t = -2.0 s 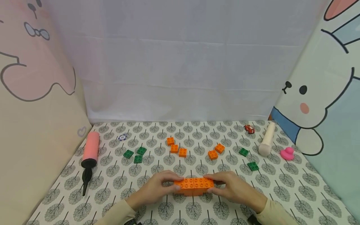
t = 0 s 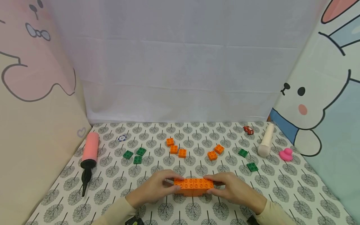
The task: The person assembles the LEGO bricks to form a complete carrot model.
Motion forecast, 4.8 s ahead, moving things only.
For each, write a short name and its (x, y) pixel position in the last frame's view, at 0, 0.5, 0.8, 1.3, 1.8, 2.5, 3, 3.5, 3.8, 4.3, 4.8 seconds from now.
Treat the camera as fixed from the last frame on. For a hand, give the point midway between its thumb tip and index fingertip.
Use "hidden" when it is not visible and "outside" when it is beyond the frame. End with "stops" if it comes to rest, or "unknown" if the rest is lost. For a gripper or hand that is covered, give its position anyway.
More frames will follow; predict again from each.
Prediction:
small orange LEGO brick: (212, 156) (212, 156) (212, 156) (212, 156) (212, 155) (212, 157) (212, 161) (205, 177) (205, 181) stops
right hand: (204, 184) (204, 184) (204, 184) (207, 171) (210, 156) (211, 158) (211, 161) (206, 177) (205, 182) stops

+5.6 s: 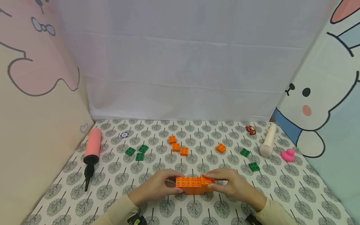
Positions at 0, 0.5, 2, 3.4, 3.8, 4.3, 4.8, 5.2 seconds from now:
small orange LEGO brick: (221, 148) (221, 148) (210, 153) (195, 179) stops
right hand: (205, 181) (209, 164) (210, 154) (195, 181) (196, 181) (196, 182) (196, 183) (198, 181)

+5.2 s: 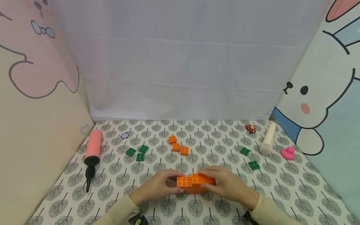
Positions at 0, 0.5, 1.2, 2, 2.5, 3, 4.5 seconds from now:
small orange LEGO brick: (177, 148) (177, 148) (177, 148) (177, 147) (177, 148) (176, 156) (186, 179)
left hand: (185, 185) (185, 186) (183, 176) (178, 148) (177, 148) (177, 156) (188, 180)
right hand: (199, 180) (205, 179) stops

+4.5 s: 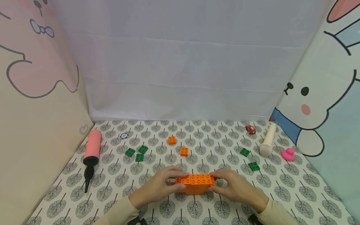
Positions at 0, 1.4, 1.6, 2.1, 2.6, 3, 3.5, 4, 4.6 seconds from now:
small orange LEGO brick: (184, 152) (184, 152) (184, 152) (184, 152) (184, 151) (184, 152) (186, 154) (196, 174) (201, 178)
left hand: (187, 181) (186, 182) (186, 175) (185, 151) (186, 151) (185, 152) (187, 154) (196, 174) (202, 179)

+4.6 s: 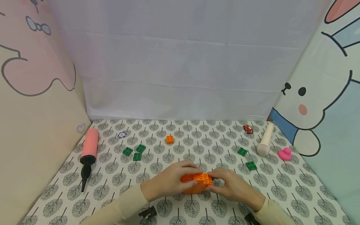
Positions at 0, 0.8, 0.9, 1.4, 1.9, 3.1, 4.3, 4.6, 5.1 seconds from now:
small orange LEGO brick: (170, 140) (170, 140) (170, 140) (170, 140) (170, 140) (170, 141) (169, 144) (175, 156) (187, 175)
left hand: (199, 178) (200, 178) (200, 178) (200, 178) (198, 174) (172, 141) (170, 144) (175, 157) (187, 176)

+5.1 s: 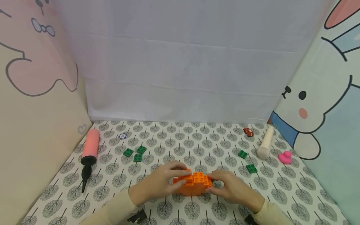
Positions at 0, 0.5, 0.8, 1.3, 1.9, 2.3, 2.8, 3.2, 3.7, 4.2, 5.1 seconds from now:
small green LEGO brick: (138, 158) (138, 158) (138, 158) (138, 158) (138, 158) (138, 158) (138, 158) (138, 158) (138, 158) (157, 160) (183, 176)
left hand: (188, 178) (189, 180) (188, 180) (189, 182) (187, 180) (160, 162) (141, 157) (139, 158) (141, 158) (158, 161) (184, 177)

